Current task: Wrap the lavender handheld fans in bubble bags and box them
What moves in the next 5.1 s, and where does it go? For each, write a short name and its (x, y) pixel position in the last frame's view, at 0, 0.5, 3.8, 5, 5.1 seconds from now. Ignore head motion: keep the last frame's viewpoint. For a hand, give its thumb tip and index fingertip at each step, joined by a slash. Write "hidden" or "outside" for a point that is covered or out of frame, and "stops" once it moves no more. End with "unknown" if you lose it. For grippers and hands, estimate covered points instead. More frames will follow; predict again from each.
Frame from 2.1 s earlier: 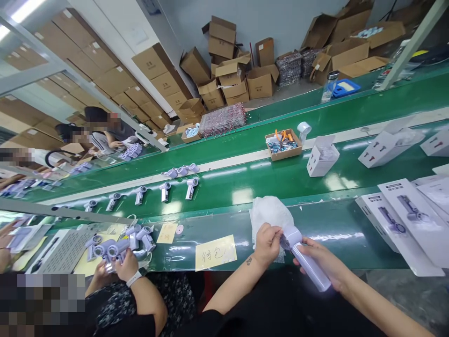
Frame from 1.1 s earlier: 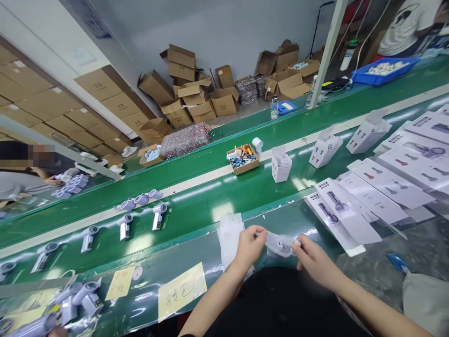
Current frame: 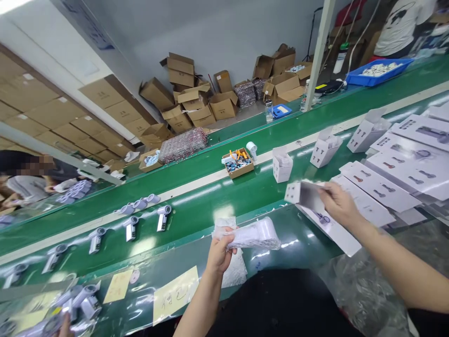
white printed fan box: (307, 196) (255, 232) hidden hidden hidden
left hand: (235, 236)/(232, 232) (245, 239)/(250, 232) (147, 244)/(145, 238) (183, 270)/(173, 264) (182, 270)/(176, 266)
right hand: (318, 194)/(313, 188) (262, 222)/(262, 225) unknown

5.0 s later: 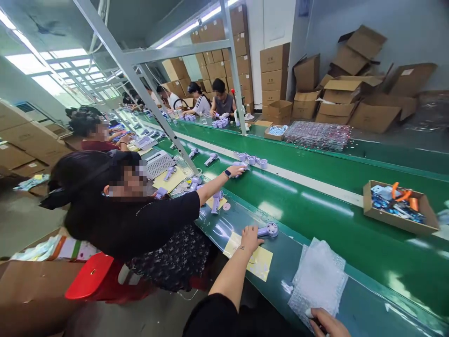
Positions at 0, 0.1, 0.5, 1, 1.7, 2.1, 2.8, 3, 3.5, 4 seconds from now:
lavender handheld fan: (265, 231) (264, 231) (351, 304) outside outside outside outside outside outside outside
clear bubble bag: (319, 279) (319, 279) (319, 279) (319, 279) (327, 289) (338, 292) outside outside outside outside
left hand: (263, 241)/(257, 227) (262, 241)/(258, 231) (340, 308)/(338, 316) (312, 326)/(318, 312) (342, 318)/(344, 322) outside outside outside outside outside

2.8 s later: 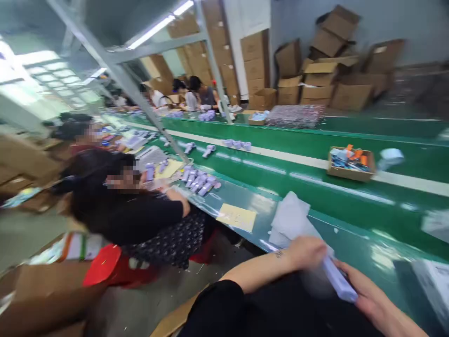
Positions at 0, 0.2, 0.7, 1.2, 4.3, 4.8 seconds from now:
lavender handheld fan: (342, 271) (346, 269) (363, 279) (351, 259) hidden hidden
clear bubble bag: (319, 262) (340, 269) (349, 276) (338, 260) hidden hidden
white printed fan box: (433, 288) (433, 288) (433, 288) outside hidden hidden
left hand: (327, 257)/(328, 259) (329, 248)/(330, 252) (376, 289)/(370, 264) (357, 255)/(356, 245) outside outside

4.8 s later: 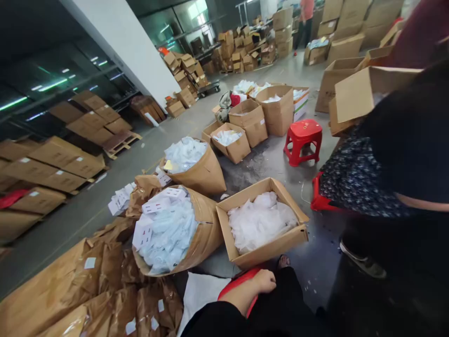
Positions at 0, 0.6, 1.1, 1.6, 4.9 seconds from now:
open cardboard carton of bubble bags: (262, 224) (265, 217) (271, 219) (271, 219) hidden
left hand: (282, 291)/(283, 292) (258, 241)/(257, 239) (249, 228)/(236, 229) (261, 226)/(259, 222) unknown

